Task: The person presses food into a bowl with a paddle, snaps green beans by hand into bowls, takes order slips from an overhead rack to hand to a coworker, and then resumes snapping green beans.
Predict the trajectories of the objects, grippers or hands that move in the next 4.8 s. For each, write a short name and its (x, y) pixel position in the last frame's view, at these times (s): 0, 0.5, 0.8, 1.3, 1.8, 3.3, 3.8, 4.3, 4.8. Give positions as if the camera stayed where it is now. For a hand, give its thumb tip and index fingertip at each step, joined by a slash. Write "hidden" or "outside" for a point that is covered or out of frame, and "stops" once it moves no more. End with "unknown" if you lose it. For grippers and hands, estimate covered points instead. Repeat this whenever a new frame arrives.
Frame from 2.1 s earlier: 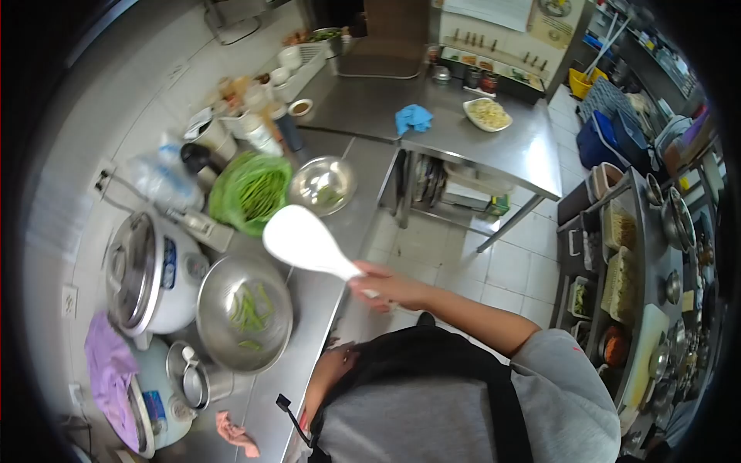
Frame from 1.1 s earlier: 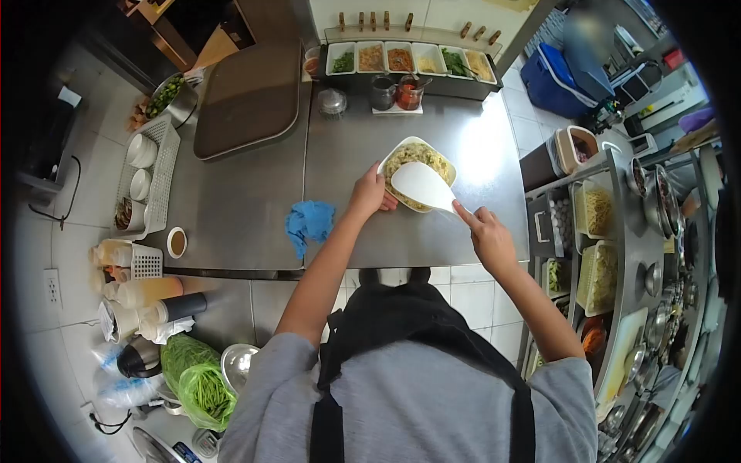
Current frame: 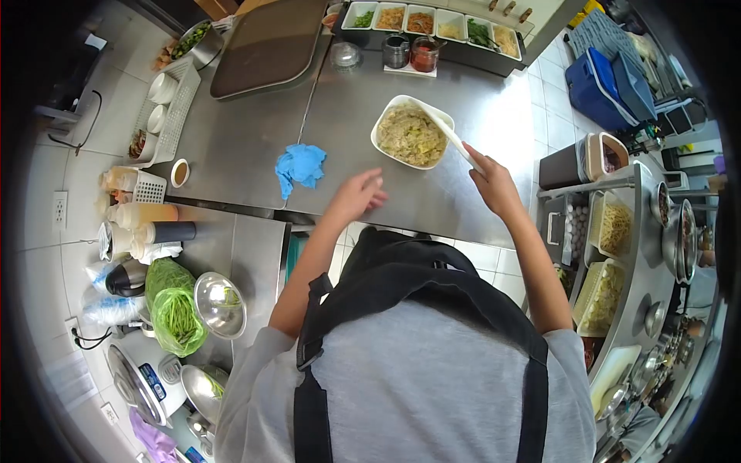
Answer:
white rice paddle: (442, 126) (442, 127) (435, 129) (414, 140) (404, 149) hidden hidden (188, 410) (188, 410)
blue cloth: (300, 167) (300, 167) (300, 167) (300, 167) (300, 167) (333, 180) (470, 207) (268, 239) (231, 211)
large steel colander: (205, 391) (205, 391) (205, 391) (205, 391) (205, 391) (205, 391) (205, 391) (205, 391) (227, 382)
left hand: (377, 179)/(376, 168) (379, 138)/(378, 124) (378, 140)/(376, 125) (353, 163)/(359, 160) (351, 207)/(359, 201) (190, 432)/(191, 428) (164, 432)/(156, 425) (242, 340)/(242, 330) (227, 421)/(225, 424)
right hand: (476, 173)/(468, 142) (465, 183)/(463, 150) (465, 182)/(458, 150) (458, 188)/(448, 160) (453, 192)/(441, 168) (333, 193)/(318, 182) (463, 207)/(479, 195) (253, 254)/(244, 239) (218, 227)/(210, 228)

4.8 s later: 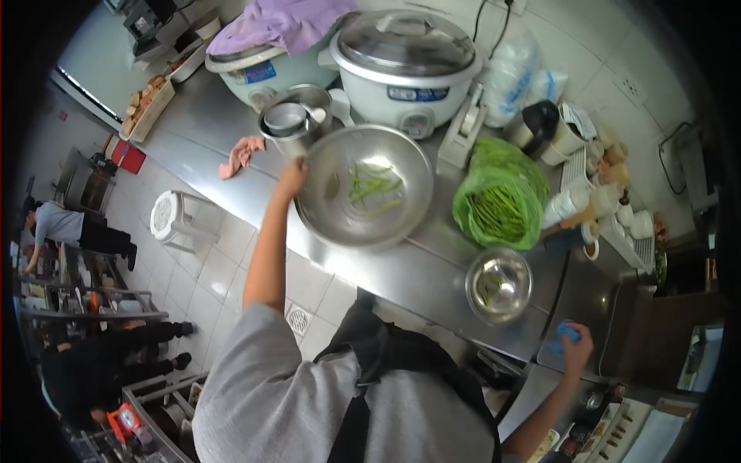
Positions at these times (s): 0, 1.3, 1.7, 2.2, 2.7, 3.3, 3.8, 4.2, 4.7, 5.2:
white rice paddle: (340, 106) (270, 96) (311, 107) stops
blue cloth: (565, 337) (546, 299) stops
large steel colander: (364, 186) (394, 202) stops
green bean: hidden hidden hidden hidden hidden hidden (504, 259) (510, 277) (504, 268) (492, 258)
left hand: (311, 164)/(304, 154) (249, 118)/(252, 93) (271, 76)/(271, 83) (261, 110)/(257, 123) (389, 142)/(393, 125) (518, 207)/(518, 203) (515, 268)/(516, 265) (523, 277)/(522, 276) (515, 256)/(512, 253) (483, 245)/(483, 250)
right hand: (568, 337)/(570, 327) (460, 216)/(467, 198) (367, 211)/(368, 190) (315, 254)/(310, 247) (514, 266)/(517, 260) (522, 292)/(537, 277) (530, 272)/(520, 288) (542, 277)/(529, 280) (505, 275)/(487, 289) (527, 265)/(514, 277)

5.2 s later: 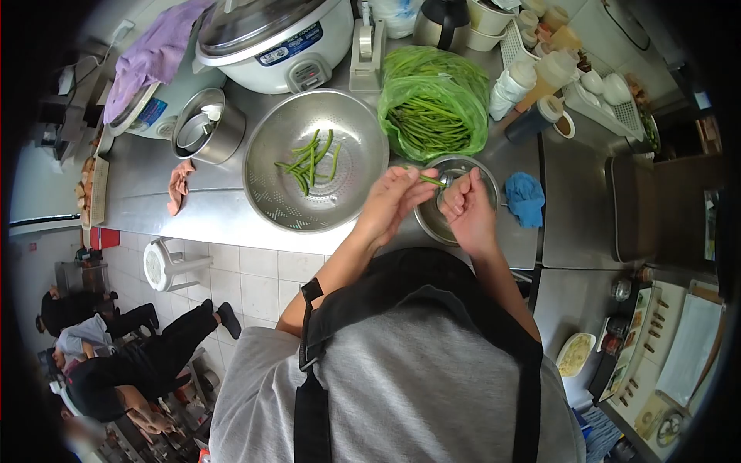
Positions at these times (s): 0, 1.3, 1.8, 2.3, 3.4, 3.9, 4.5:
green bean: hidden (455, 157) (463, 191) (447, 190) (465, 186) (449, 182) hidden
left hand: (411, 169)/(415, 175) (437, 168)/(440, 144) (454, 183)/(463, 177) (439, 189)/(449, 179) (451, 196)/(460, 182) (448, 186)/(461, 174) (408, 130)/(413, 115)
right hand: (475, 173)/(464, 192) (491, 169)/(479, 177) (471, 205)/(473, 196) (459, 210)/(471, 209) (480, 187)/(469, 191) (452, 204)/(455, 198) (470, 201)/(474, 189)

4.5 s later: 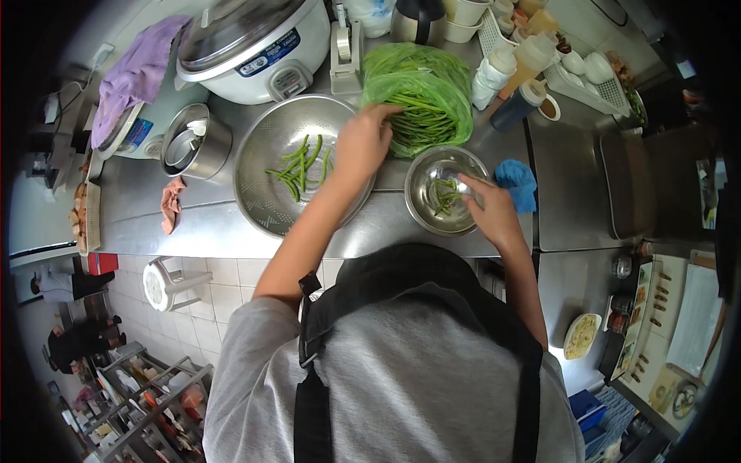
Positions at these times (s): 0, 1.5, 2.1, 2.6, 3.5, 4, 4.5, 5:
green bean: hidden (430, 157) (469, 183) (434, 188) (425, 161) (410, 153) (316, 129) (389, 128)
left hand: (392, 127)/(396, 112) (415, 157)/(420, 146) (452, 196)/(453, 188) (434, 189)/(434, 181) (424, 157)/(429, 157) (420, 171)/(419, 167) (334, 145)/(342, 138) (421, 152)/(418, 131)
right hand: (461, 191)/(464, 179) (454, 171)/(452, 170) (480, 171)/(470, 181) (453, 196)/(458, 189) (445, 193)/(439, 210) (491, 162)/(485, 164) (415, 136)/(421, 131) (453, 169)/(461, 166)

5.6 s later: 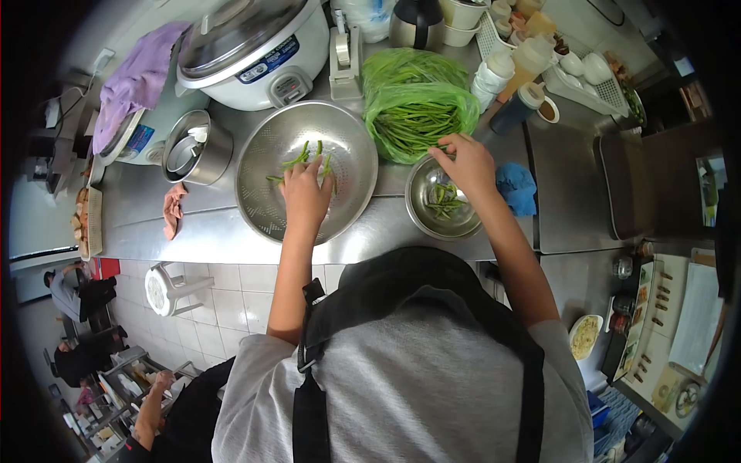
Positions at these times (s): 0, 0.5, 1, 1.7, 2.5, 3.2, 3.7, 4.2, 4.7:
green bean: (281, 181) (298, 207) stops
green bean: hidden hidden (449, 168) (419, 172) (327, 147) hidden hidden hidden hidden
green bean: hidden hidden hidden hidden hidden (460, 158) (467, 170) (464, 176) (440, 168)
left hand: (327, 172)/(321, 152) (421, 148)/(428, 137) (460, 166)/(460, 156) (407, 142)/(417, 135) (331, 147)/(326, 127) (451, 156)/(456, 145) (460, 175)/(465, 166) (455, 183)/(452, 176) (444, 154)/(450, 155)
right hand: (435, 152)/(445, 146) (445, 149)/(453, 147) (483, 155)/(473, 150) (435, 198)/(429, 212) (455, 151)/(448, 142) (474, 161)/(478, 153) (499, 165)/(487, 160) (476, 181)/(478, 179) (469, 180)/(459, 175)

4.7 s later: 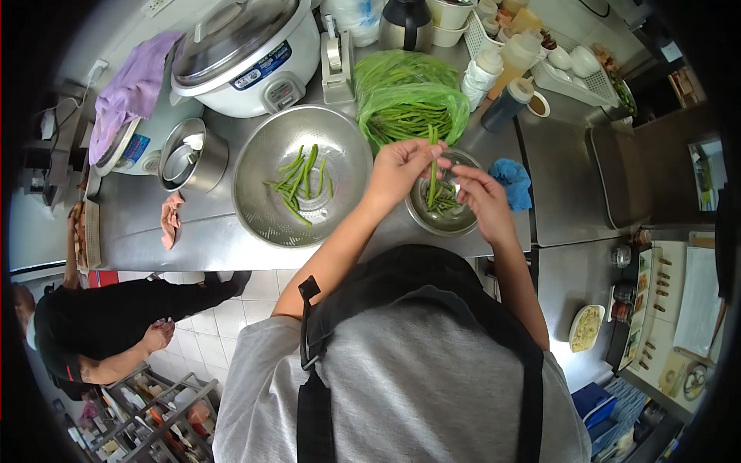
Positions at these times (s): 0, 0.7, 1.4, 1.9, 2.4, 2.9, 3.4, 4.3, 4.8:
green bean: (434, 166) (446, 166) (435, 188) (435, 188) (327, 171) stops
green bean: hidden hidden hidden hidden hidden hidden (449, 144) (432, 176) (421, 161)
left hand: (438, 150)/(444, 151) (428, 153)/(435, 169) (430, 167)/(448, 175) (417, 178)/(433, 179) (386, 150)/(394, 134) (408, 150)/(410, 142) (443, 147)/(446, 138) (429, 157)/(431, 148) (407, 143)/(405, 138)
right hand: (464, 175)/(453, 171) (481, 171)/(474, 199) (443, 187)/(427, 195) (444, 178)/(435, 183) (456, 182)/(460, 178) (454, 165)/(449, 155) (459, 138)/(459, 160) (447, 195)/(435, 210) (487, 168)/(475, 169)

